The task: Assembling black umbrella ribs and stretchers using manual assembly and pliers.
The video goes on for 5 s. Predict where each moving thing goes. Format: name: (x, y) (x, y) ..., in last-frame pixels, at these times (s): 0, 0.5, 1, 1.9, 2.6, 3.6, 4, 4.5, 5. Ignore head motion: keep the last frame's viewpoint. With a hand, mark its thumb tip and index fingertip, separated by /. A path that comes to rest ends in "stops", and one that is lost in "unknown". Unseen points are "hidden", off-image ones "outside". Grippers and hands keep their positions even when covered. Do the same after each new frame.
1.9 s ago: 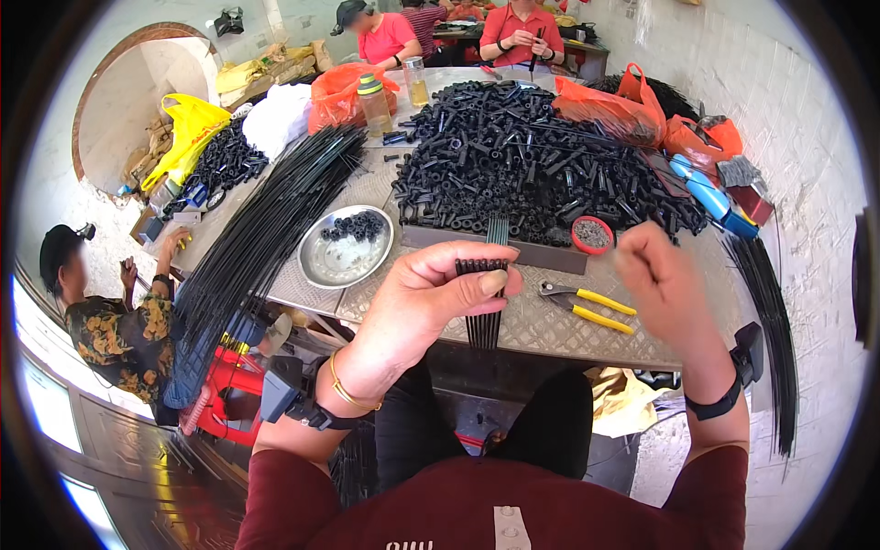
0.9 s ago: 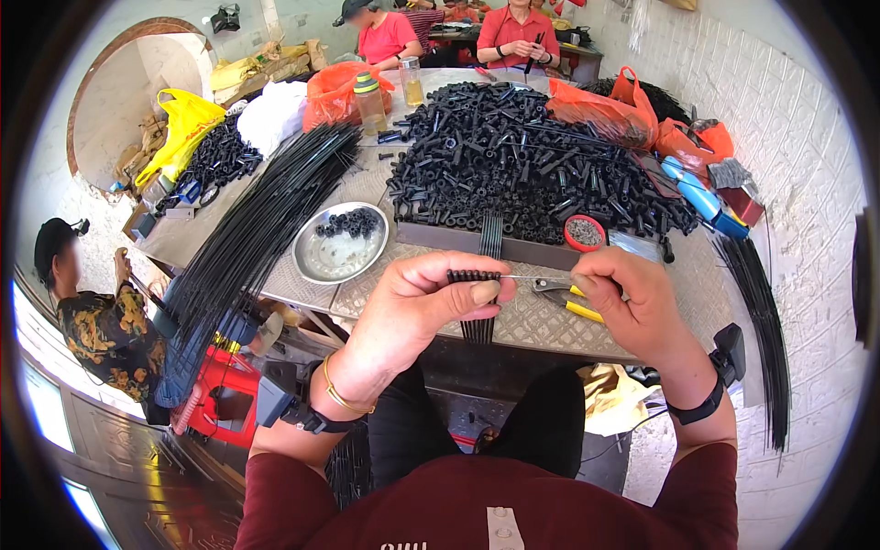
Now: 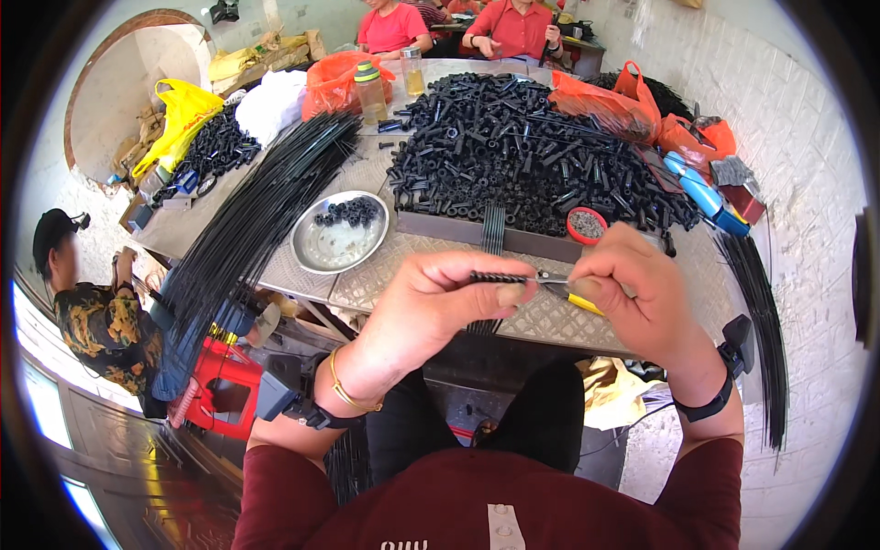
bundle of black umbrella ribs: (488, 289) (493, 282) (487, 268) (481, 277) (484, 296) (482, 303) (483, 305) (483, 302) hidden
thin metal wire: (547, 280) (525, 257) (497, 263) (469, 298) (440, 339) (456, 365) (471, 387) (467, 379) hidden
left hand: (507, 290)/(525, 267) (487, 257)/(519, 246) (430, 251)/(486, 241) (486, 347)/(494, 296) (492, 340)/(498, 283) (489, 345)/(494, 285) (471, 315)/(496, 286) (489, 344)/(493, 287) unknown
right hand: (584, 283)/(586, 270) (556, 281)/(563, 242) (472, 328)/(457, 291) (559, 273)/(560, 242) (635, 242)/(637, 240) (572, 221)/(566, 215) (530, 221)/(521, 213) (527, 215)/(518, 212) (516, 211)/(509, 205)

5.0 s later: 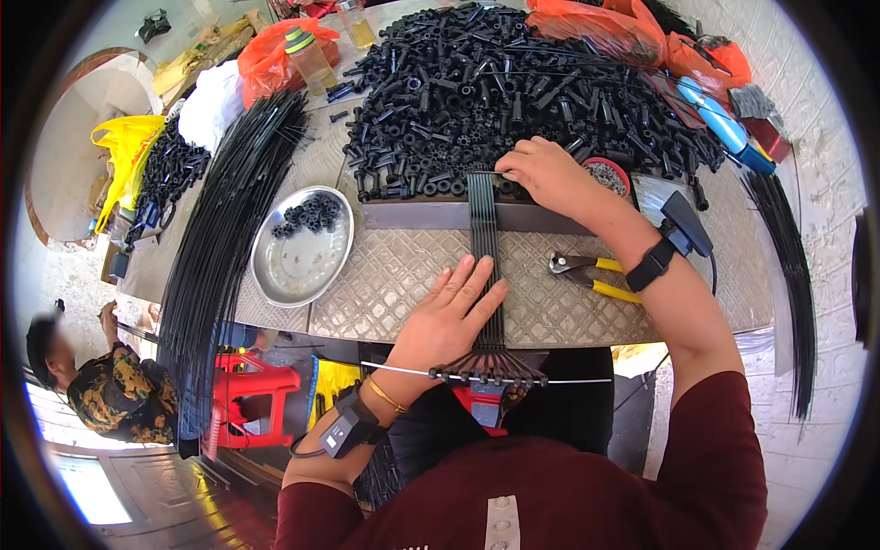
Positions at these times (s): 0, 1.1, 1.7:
thin metal wire: hidden (566, 280) (487, 289)
thin metal tie wire: (484, 173) (459, 175) hidden
right hand: (512, 174)/(502, 167) (609, 142)/(614, 136) (670, 182)/(668, 177)

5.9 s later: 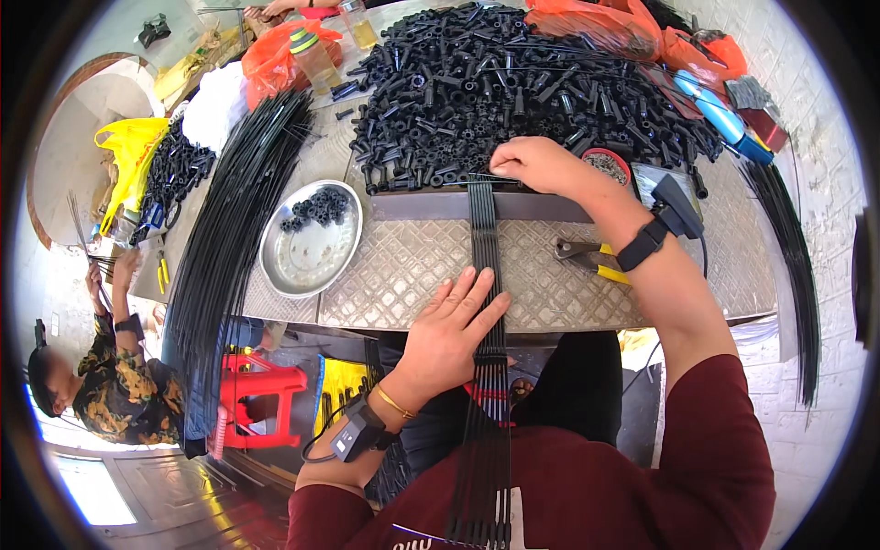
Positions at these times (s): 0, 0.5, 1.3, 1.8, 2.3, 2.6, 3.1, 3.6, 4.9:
bundle of black umbrella ribs: (488, 357) hidden hidden hidden (489, 358) (489, 358) (496, 358) (492, 294) (536, 378)
thin metal wire: (454, 542) hidden hidden hidden (441, 541) (441, 540) (472, 539) (473, 403) hidden
right hand: (497, 172)/(495, 168) (522, 178)/(520, 175) (524, 172)/(519, 170) (526, 174)/(519, 172) (522, 172)/(517, 171) (515, 174)/(509, 172) (512, 159)/(504, 138) (477, 400)/(461, 383) outside

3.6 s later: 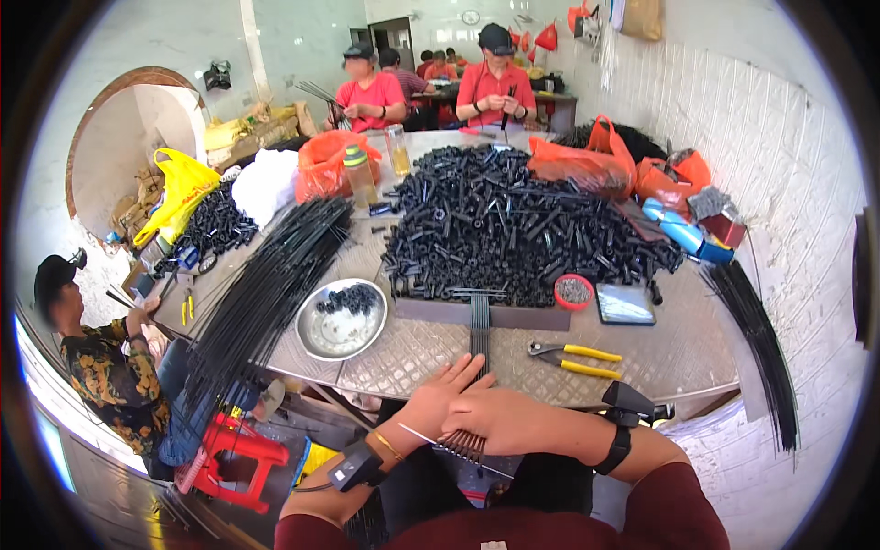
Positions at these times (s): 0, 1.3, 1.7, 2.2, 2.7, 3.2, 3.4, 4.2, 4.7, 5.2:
bundle of black umbrella ribs: (478, 371) (501, 390) (366, 387) (530, 424) (540, 509) (509, 505) (509, 496) (514, 495) (514, 496) (534, 477)
thin metal tie wire: (478, 294) hidden hidden hidden (556, 440) (514, 433) (507, 425) (516, 421) (531, 429) (542, 423)
thin metal tie wire: (478, 289) hidden hidden hidden (552, 432) (512, 425) (503, 419) (513, 415) (533, 422) (543, 417)
left hand: (476, 415)/(493, 375) (393, 382)/(396, 372) (432, 539)/(440, 487) (533, 434)/(537, 444) (566, 441)/(569, 463) (523, 433)/(535, 440) (518, 428)/(529, 435) (524, 433)/(531, 437) (517, 447)/(525, 437) (445, 224)/(435, 209)
right hand: (461, 446)/(449, 432) outside/(522, 514) (504, 444)/(508, 435) (575, 420)/(561, 379) (579, 366)/(540, 380) (547, 414)/(533, 400) (537, 418)/(537, 414) (545, 419)/(546, 419) (511, 464)/(502, 467) (526, 457)/(515, 457)

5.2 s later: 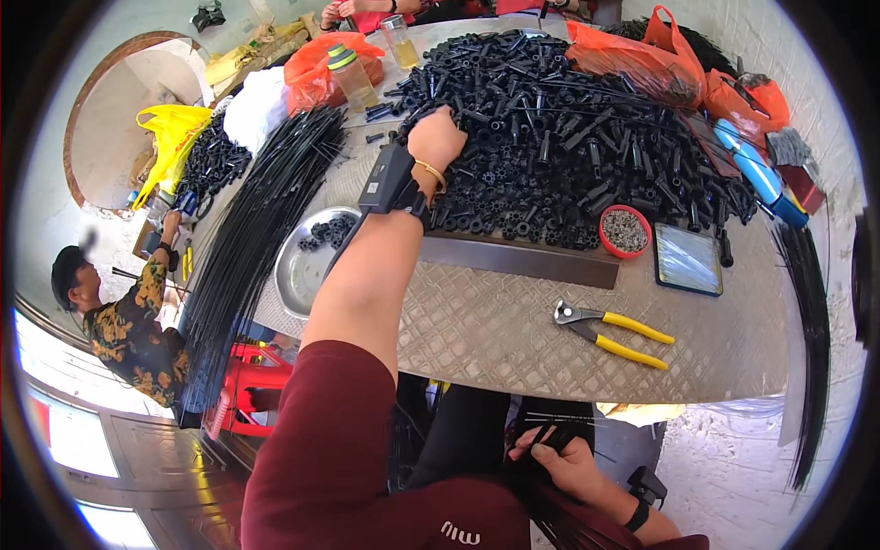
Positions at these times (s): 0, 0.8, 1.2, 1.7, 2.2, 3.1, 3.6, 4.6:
bundle of black umbrella ribs: (539, 474) (534, 480) (527, 483) (519, 490) (500, 510) (499, 504) stops
thin metal tie wire: (558, 422) (555, 429) (549, 432) (525, 420) (513, 401) (510, 400) (508, 405) (508, 408)
thin metal tie wire: (561, 415) (558, 424) (553, 426) (526, 412) (510, 392) (504, 392) (504, 398) (511, 406)
long black plastic umbrella runner: hidden (436, 147) (427, 152) (407, 262) (434, 397) (437, 404) (433, 419) (439, 396)
short black plastic umbrella notch: hidden hidden hidden (448, 263) (462, 397) (469, 404) (475, 402) (489, 400)
left hand: (458, 129)/(446, 111) (435, 164)/(432, 148) (428, 169)/(430, 159) (437, 252)/(446, 242) (456, 395)/(466, 384) (457, 407)/(473, 394) (481, 428)/(479, 389) (481, 425)/(486, 393)
right hand: (535, 449)/(523, 444) (532, 454)/(520, 449) (522, 455)/(511, 450) (505, 456)/(503, 455) (492, 450)/(490, 448) (488, 448)/(487, 446) (487, 451)/(487, 452) (496, 437)/(488, 419)

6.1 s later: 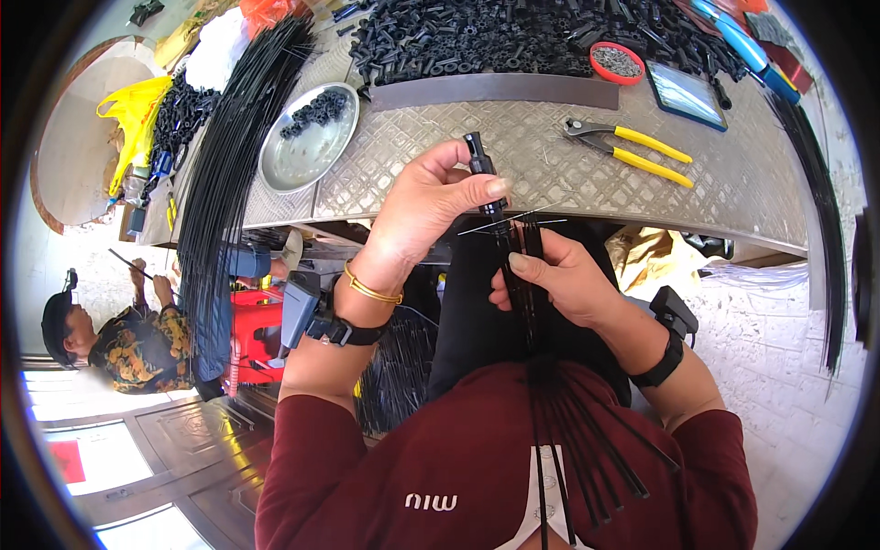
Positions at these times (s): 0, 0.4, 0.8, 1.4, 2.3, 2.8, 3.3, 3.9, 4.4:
bundle of black umbrella ribs: (539, 357) (537, 357) (537, 356) (539, 356) (541, 348) (543, 347) (550, 345) (560, 339) (559, 340)
thin metal tie wire: (523, 224) (519, 224) (520, 231) (525, 231) (518, 245) (524, 238) (518, 243) (520, 242) (528, 246)
thin metal tie wire: (495, 223) (492, 225) (496, 230) (503, 231) (522, 236) (522, 234) (511, 238) (532, 230) (539, 234)
long black plastic umbrella runner: (481, 165) (479, 178) (472, 183) (475, 188) (474, 194) (483, 197) (471, 196) (486, 190) (497, 194)
short black plastic umbrella notch: (496, 214) (493, 221) (490, 227) (493, 230) (495, 240) (501, 240) (492, 238) (507, 232) (517, 241)
left hand: (496, 180)/(492, 170) (497, 202)/(494, 185) (490, 207)/(491, 188) (493, 265)/(456, 163) (497, 256)/(455, 171) (499, 257)/(467, 173) (496, 263)/(489, 216) (512, 260)/(504, 215) (514, 265)/(511, 219)
right hand: (515, 258)/(499, 245) (515, 259)/(499, 251) (511, 266)/(494, 256) (518, 264)/(495, 253) (518, 271)/(496, 260) (520, 268)/(498, 250) (514, 271)/(501, 263) (525, 259)/(511, 266) (533, 263)/(514, 273)

